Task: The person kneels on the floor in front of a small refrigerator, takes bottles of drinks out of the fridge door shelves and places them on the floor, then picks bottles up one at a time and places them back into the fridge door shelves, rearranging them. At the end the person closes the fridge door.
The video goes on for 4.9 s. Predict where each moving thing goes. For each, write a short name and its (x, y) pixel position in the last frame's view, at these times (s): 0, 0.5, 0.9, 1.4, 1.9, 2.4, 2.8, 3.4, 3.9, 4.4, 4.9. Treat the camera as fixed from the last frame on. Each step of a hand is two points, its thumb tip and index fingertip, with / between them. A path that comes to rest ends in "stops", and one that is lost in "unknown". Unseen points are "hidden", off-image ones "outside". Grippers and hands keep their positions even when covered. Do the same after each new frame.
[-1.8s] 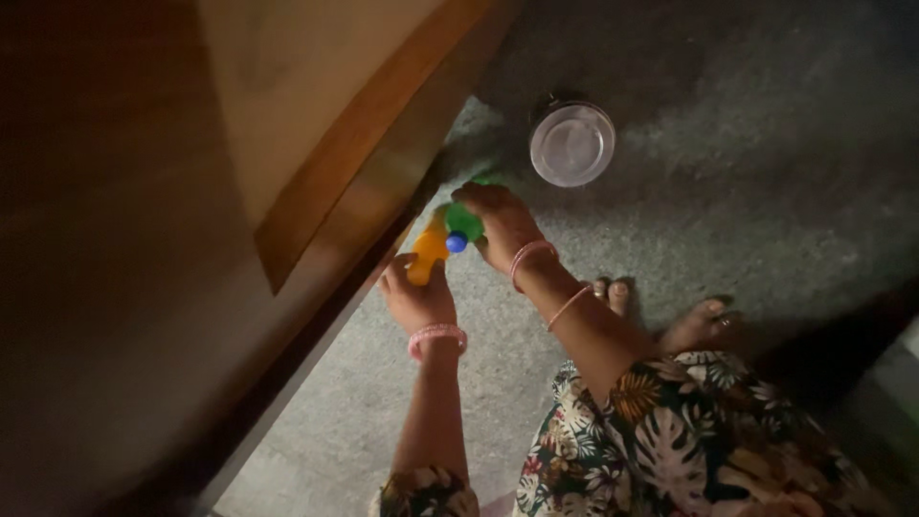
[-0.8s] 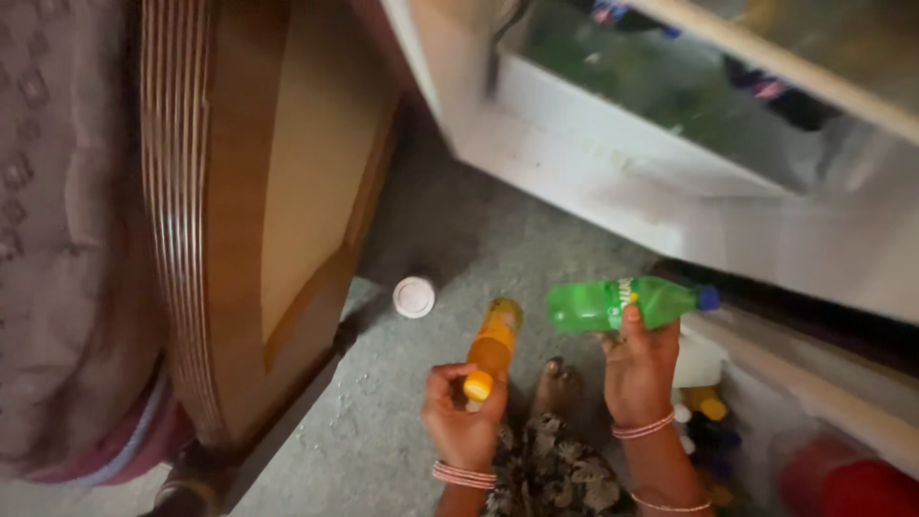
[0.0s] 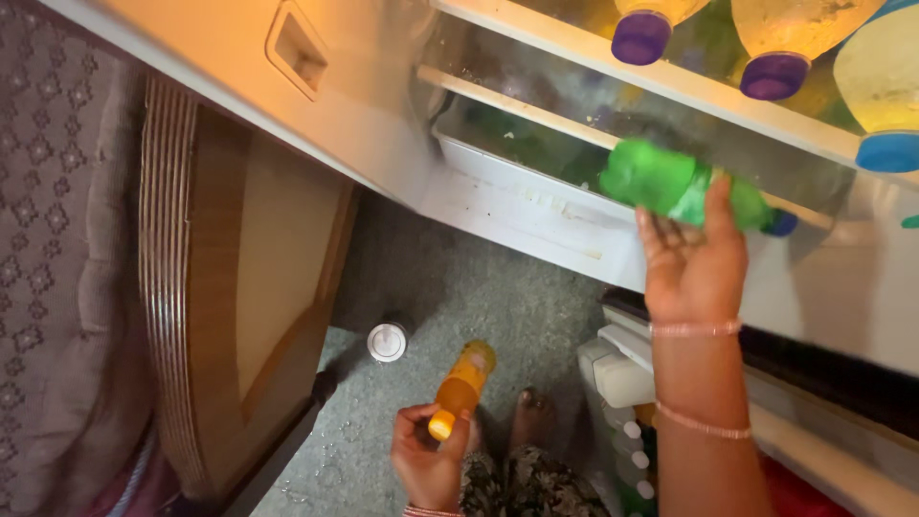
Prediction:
green soda bottle with blue cap: (689, 188) (701, 120) (757, 121) stops
small orange juice bottle with yellow label: (462, 386) (461, 383) (491, 343) (570, 244) (599, 156) (545, 141) hidden hidden hidden (506, 118) (506, 118)
clear jar with round lid: (386, 342) (386, 342) (386, 342) (386, 342) (386, 342) (386, 342) (386, 342) (428, 347) (467, 336) (652, 226) (664, 146)
left hand: (462, 413)/(435, 406) (463, 411)/(436, 402) (490, 372)/(462, 361) (496, 305)/(468, 272) (461, 381)/(451, 363) (440, 373)/(417, 356) (440, 380)/(392, 350) (409, 376)/(411, 365) (449, 368)/(453, 356) (611, 302)/(606, 254) (622, 218)/(604, 162)
right hand: (733, 182)/(713, 169) (736, 111)/(729, 130) (620, 212)/(676, 161) (599, 269)/(591, 228) (605, 192)/(622, 150) (545, 181)/(563, 136) (570, 226)/(594, 207) (419, 368)/(414, 344) (469, 361)/(487, 318) (632, 250)/(699, 202) (616, 160)/(659, 137)

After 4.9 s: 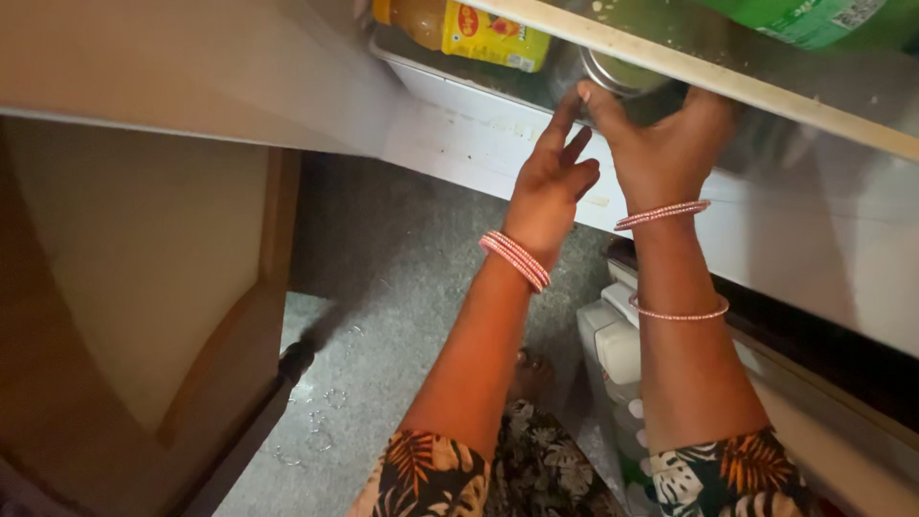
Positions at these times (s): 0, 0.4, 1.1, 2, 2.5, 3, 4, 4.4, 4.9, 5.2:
clear jar with round lid: (620, 72) outside stops
left hand: (592, 174)/(575, 94) (574, 211)/(551, 135) outside/(416, 447) unknown
right hand: (586, 92)/(649, 58) (618, 153)/(708, 113) outside/(541, 447) unknown

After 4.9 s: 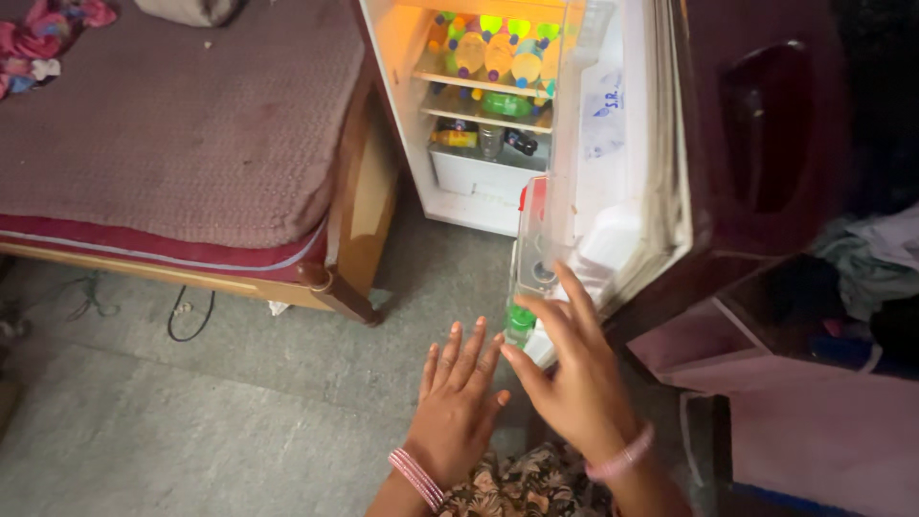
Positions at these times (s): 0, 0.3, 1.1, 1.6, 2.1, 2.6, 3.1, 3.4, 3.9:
maroon refrigerator door: (646, 172) (522, 146) (473, 46) (411, 22) (409, 27) (414, 23) (423, 29) stops
left hand: (503, 393)/(497, 333) (436, 346)/(424, 288) (370, 209)/(344, 164) (341, 181)/(323, 145) (338, 141)/(323, 109) (341, 103)/(329, 70) (340, 123)/(329, 91) (326, 207)/(320, 179) (334, 243)/(327, 259)
right hand: (509, 344)/(524, 300) (546, 282)/(566, 254) (405, 67)/outside (338, 19)/outside (354, 7)/outside outside (341, 1)/outside (375, 160)/(386, 124) (417, 231)/(417, 229)

